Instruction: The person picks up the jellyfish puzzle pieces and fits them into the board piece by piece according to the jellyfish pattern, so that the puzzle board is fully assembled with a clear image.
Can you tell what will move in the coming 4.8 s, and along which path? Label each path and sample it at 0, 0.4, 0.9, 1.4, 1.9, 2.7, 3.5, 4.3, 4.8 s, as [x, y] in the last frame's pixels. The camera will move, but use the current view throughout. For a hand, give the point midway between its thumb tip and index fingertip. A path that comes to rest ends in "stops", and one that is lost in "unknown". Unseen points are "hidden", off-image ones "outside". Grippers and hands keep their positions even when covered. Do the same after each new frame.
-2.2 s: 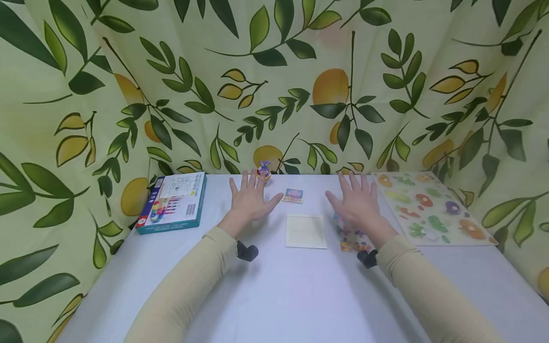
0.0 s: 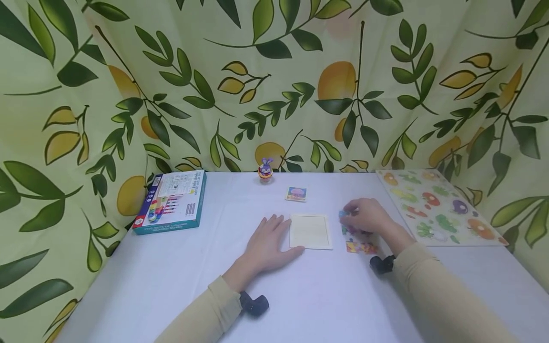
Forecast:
blue corner puzzle piece with pink patch: [343, 214] [343, 215] [342, 213] [339, 212] [324, 214] [309, 217] [299, 217] stops
right hand: [347, 216] [347, 217] [347, 216] [345, 213] [328, 214] [315, 215] [305, 215] [304, 216] [310, 213]

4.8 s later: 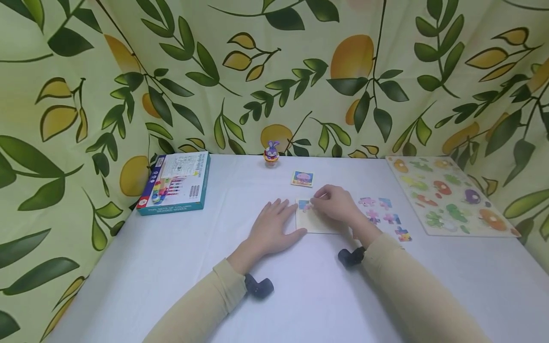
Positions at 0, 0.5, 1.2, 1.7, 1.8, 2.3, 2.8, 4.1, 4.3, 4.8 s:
right hand: [318, 200] [332, 199] [357, 202] [369, 202] [371, 202] [373, 203] [372, 201] [369, 202] stops

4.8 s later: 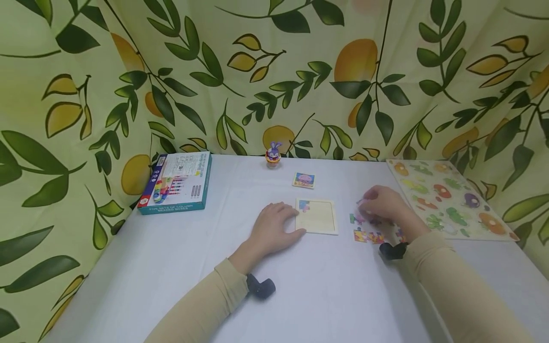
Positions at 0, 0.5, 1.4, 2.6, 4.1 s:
pink jellyfish head puzzle piece: [362, 203] [358, 203] [333, 203] [314, 203] [313, 205]
right hand: [367, 204] [365, 203] [339, 202] [321, 201] [322, 203]

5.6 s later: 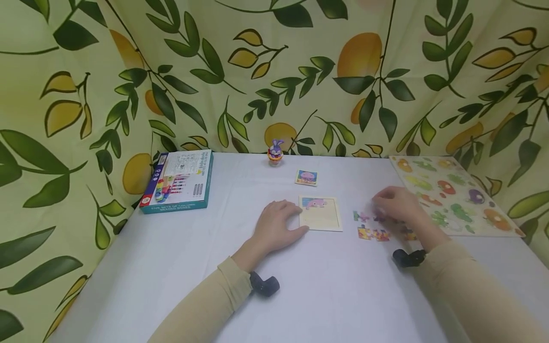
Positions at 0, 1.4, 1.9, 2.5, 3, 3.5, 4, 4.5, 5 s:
light blue corner puzzle piece: hidden [388, 200] [389, 199] [372, 198] [355, 198] [349, 199] [341, 199] [335, 200] [331, 201]
right hand: [379, 200] [398, 204] [396, 202] [379, 200] [363, 201] [353, 201] [346, 200] [338, 202] [335, 202]

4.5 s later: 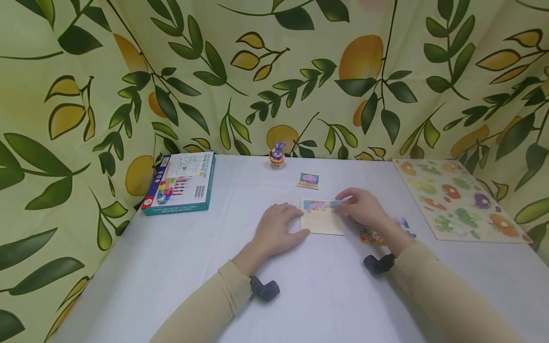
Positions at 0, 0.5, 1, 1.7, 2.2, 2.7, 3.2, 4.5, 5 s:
right hand: [340, 205] [337, 205] [336, 205] [331, 206] [330, 208] [332, 205] [348, 203] [367, 219] [368, 220]

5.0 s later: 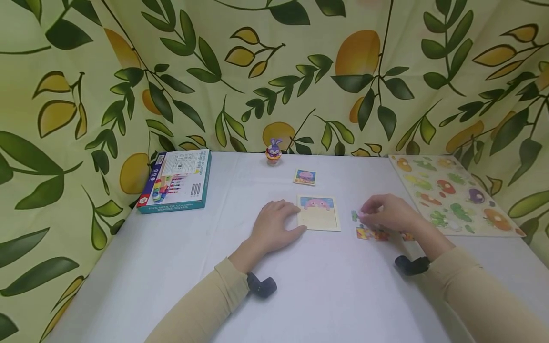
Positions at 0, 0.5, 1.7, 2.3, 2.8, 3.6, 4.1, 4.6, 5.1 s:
green and pink puzzle piece: [358, 215] [352, 213] [329, 211] [317, 213] [310, 213] [306, 211] [305, 211] [305, 211] hidden
right hand: [365, 217] [360, 214] [335, 212] [323, 215] [318, 214] [312, 209] [312, 210] [310, 212] [311, 219]

